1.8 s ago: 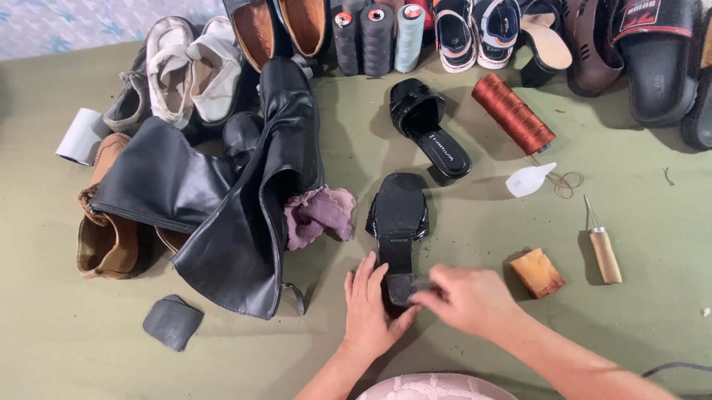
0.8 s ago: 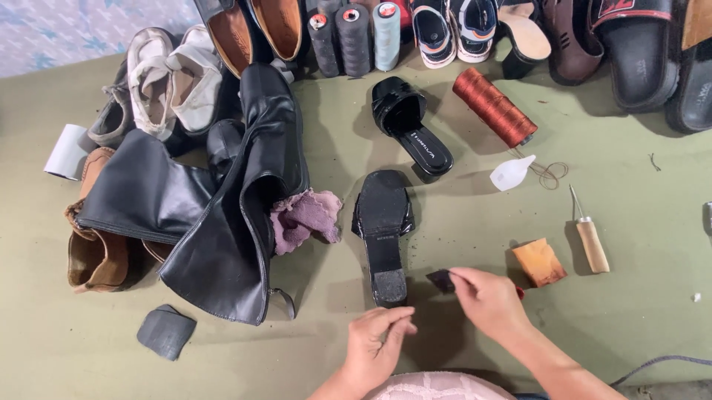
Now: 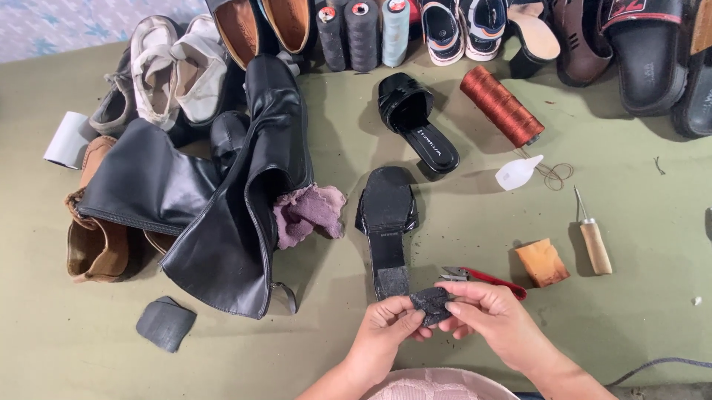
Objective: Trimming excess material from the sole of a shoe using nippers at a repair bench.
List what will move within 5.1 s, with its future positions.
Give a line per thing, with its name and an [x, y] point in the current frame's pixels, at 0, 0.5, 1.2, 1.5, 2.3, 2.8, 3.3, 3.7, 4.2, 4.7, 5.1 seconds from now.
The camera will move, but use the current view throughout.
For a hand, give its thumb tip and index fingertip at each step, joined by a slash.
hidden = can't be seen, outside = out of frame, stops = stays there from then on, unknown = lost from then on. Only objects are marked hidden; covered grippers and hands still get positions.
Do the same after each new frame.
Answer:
small black rubber heel piece: [431, 304] [435, 317] [432, 318] [417, 301] [402, 291] [404, 295] [400, 292] [396, 291] [400, 289] [406, 298] [390, 319]
red-handled nippers: [485, 279] [485, 279] [485, 279] [485, 279] [449, 291] [444, 319] [434, 320] [447, 312] [450, 324] [446, 330] [465, 315]
left hand: [421, 313]/[425, 319] [432, 326]/[424, 335] [431, 319]/[430, 322] [416, 304]/[418, 305] [400, 288]/[406, 279] [405, 295]/[405, 287] [400, 294]/[401, 290] [397, 293]/[400, 292] [405, 299]/[407, 288] [409, 305]/[404, 301] [397, 326]/[393, 315]
right hand: [452, 306]/[435, 287] [443, 303]/[435, 303] [439, 296]/[429, 305] [442, 303]/[433, 287] [446, 288]/[442, 293] [426, 312]/[413, 290] [418, 303]/[405, 286] [433, 294]/[419, 272] [430, 307]/[412, 287] [421, 312]/[404, 306] [442, 296]/[430, 282]

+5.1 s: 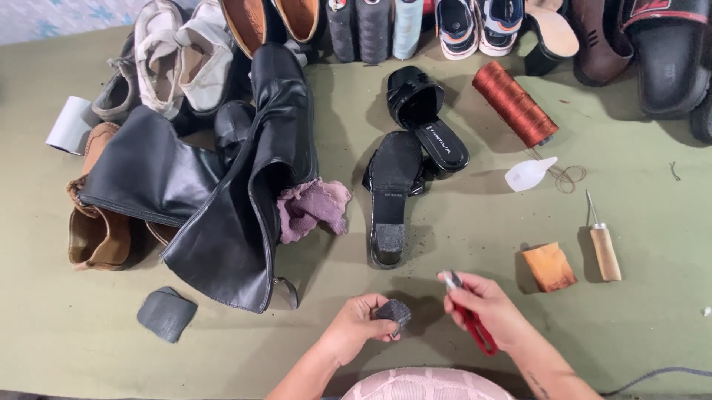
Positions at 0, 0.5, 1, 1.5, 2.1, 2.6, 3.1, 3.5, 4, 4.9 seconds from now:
small black rubber heel piece: [393, 316] [406, 299] [402, 328] [403, 309] [409, 344] [400, 300] [408, 297] [424, 275] [413, 287] [400, 295]
red-handled nippers: [469, 314] [446, 340] [465, 325] [450, 348] [480, 310] [445, 340] [444, 337] [455, 321] [445, 338] [446, 352]
left hand: [399, 323]/[395, 312] [407, 307]/[407, 299] [404, 337]/[403, 328] [409, 318]/[409, 308] [408, 346]/[406, 339] [397, 295]/[404, 305] [397, 286]/[406, 302] [391, 280]/[414, 286] [411, 295]/[417, 302] [400, 306]/[402, 314]
right hand: [447, 294]/[434, 279] [421, 323]/[402, 305] [440, 307]/[428, 290] [423, 331]/[404, 299] [458, 290]/[448, 273] [423, 321]/[407, 288] [426, 315]/[410, 286] [440, 294]/[428, 273] [424, 314]/[414, 308] [423, 333]/[406, 302]

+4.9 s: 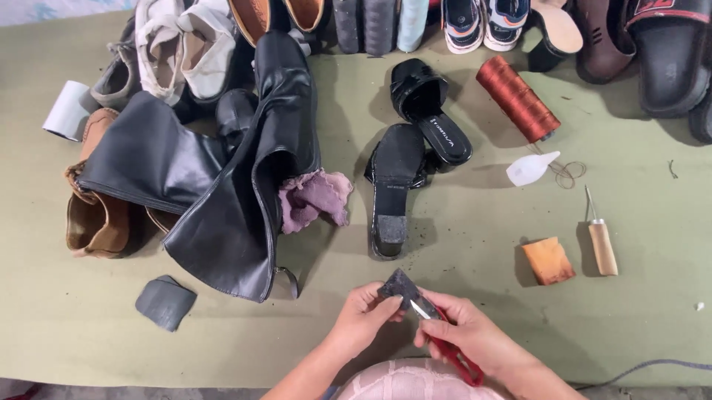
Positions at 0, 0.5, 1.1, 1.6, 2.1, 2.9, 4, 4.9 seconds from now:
small black rubber heel piece: [399, 288] [405, 289] [405, 286] [403, 295] [399, 297] [401, 291] [405, 303] [407, 299]
left hand: [399, 299]/[401, 307] [405, 299]/[408, 307] [407, 299]/[408, 302] [408, 309]/[410, 309] [399, 302]/[392, 298] [392, 289]/[384, 301] [402, 307]/[404, 319] [407, 313]/[416, 312]
right hand: [421, 324]/[404, 294] [422, 318]/[409, 304] [421, 320]/[406, 301] [419, 320]/[415, 327] [423, 325]/[409, 291] [430, 316]/[418, 289] [424, 325]/[408, 306] [423, 329]/[406, 301]

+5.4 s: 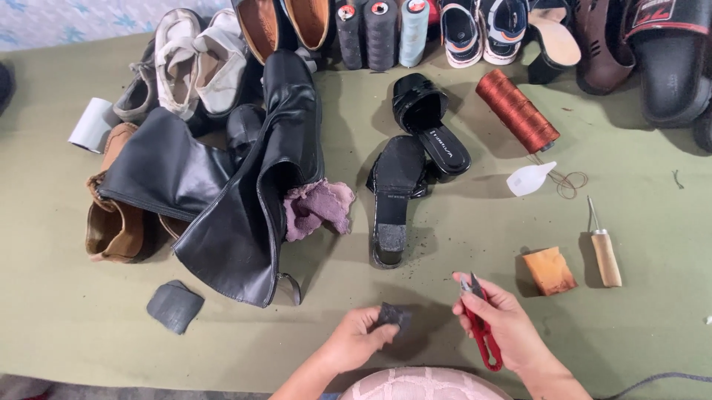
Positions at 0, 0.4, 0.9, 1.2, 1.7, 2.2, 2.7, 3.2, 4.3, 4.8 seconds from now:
small black rubber heel piece: [393, 319] [387, 301] [408, 281] [403, 283] [403, 278] [403, 283] [412, 288] [386, 294] [395, 303] [407, 294]
red-handled nippers: [479, 322] [446, 322] [449, 300] [450, 301] [451, 305] [445, 324] [441, 326] [471, 319] [476, 311] [437, 334]
left hand: [394, 328]/[390, 337] [389, 304]/[394, 305] [404, 285]/[407, 285] [403, 284]/[396, 295] [404, 279]/[404, 290] [401, 277]/[402, 288] [413, 294]/[415, 296] [387, 302]/[392, 304] [396, 306]/[403, 307] [404, 300]/[409, 305]
right hand: [463, 299]/[452, 279] [432, 303]/[421, 291] [443, 283]/[430, 276] [444, 279]/[433, 271] [443, 281]/[430, 266] [431, 305]/[418, 280] [425, 307]/[412, 284] [456, 299]/[445, 278] [459, 291]/[451, 278] [419, 315]/[407, 290]

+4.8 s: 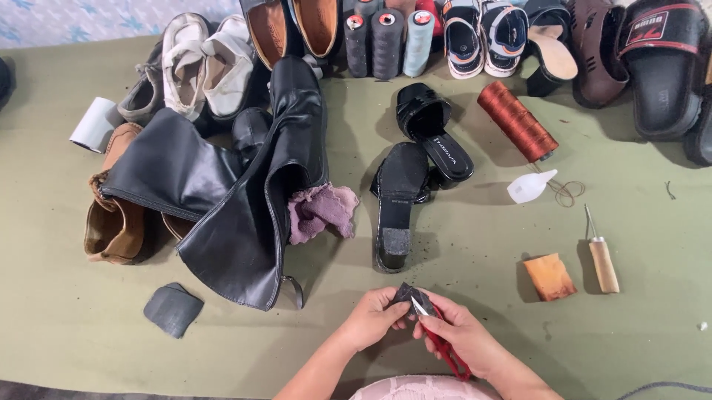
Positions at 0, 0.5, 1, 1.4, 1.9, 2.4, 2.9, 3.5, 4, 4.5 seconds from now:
small black rubber heel piece: [411, 298] [395, 300] [401, 294] [417, 293] [401, 294] [403, 295] [400, 293] [401, 304] [409, 294] [405, 314]
red-handled nippers: [441, 338] [480, 314] [443, 334] [440, 332] [467, 311] [448, 318] [437, 334] [465, 311] [441, 338] [466, 333]
left hand: [408, 304]/[412, 309] [397, 307]/[402, 309] [396, 287]/[396, 304] [411, 299]/[418, 306] [395, 300]/[397, 311] [400, 303]/[402, 309] [397, 296]/[403, 303] [400, 311]/[404, 315] [408, 302]/[413, 314] [399, 319]/[399, 330]
right hand: [423, 319]/[410, 294] [467, 290]/[457, 272] [426, 315]/[415, 289] [425, 310]/[413, 298] [455, 290]/[446, 265] [435, 294]/[427, 273] [420, 312]/[409, 285] [446, 293]/[442, 265] [423, 318]/[407, 298] [446, 308]/[439, 303]

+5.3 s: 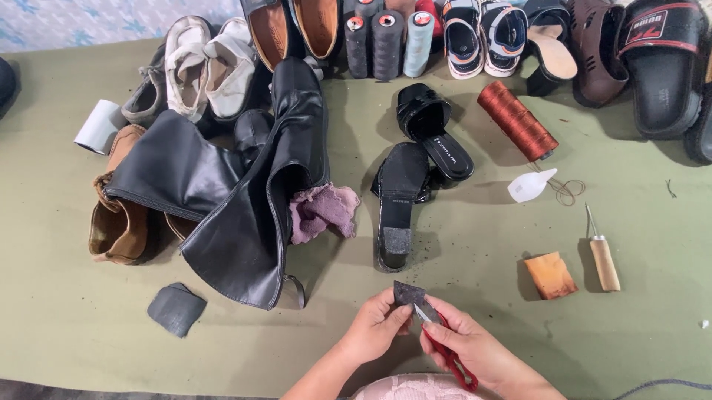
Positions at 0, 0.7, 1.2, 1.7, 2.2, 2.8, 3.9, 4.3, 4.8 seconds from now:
small black rubber heel piece: [408, 297] [395, 308] [412, 310] [409, 312] [404, 308] [409, 309] [419, 296] [422, 299] [396, 282]
red-handled nippers: [445, 347] [479, 330] [445, 354] [448, 349] [445, 351] [442, 348] [461, 310] [461, 311] [459, 321]
left hand: [410, 307]/[417, 306] [392, 320]/[393, 323] [410, 317]/[417, 318] [407, 323]/[406, 329] [411, 319]/[415, 313] [412, 324]/[410, 328] [393, 288]/[398, 293] [419, 310]/[422, 302] [395, 289]/[404, 287]
right hand: [428, 325]/[412, 300] [462, 307]/[449, 279] [426, 330]/[409, 309] [436, 318]/[431, 315] [425, 332]/[409, 305] [424, 327]/[412, 318] [439, 293]/[439, 295] [441, 291]/[441, 294] [454, 297]/[445, 298]

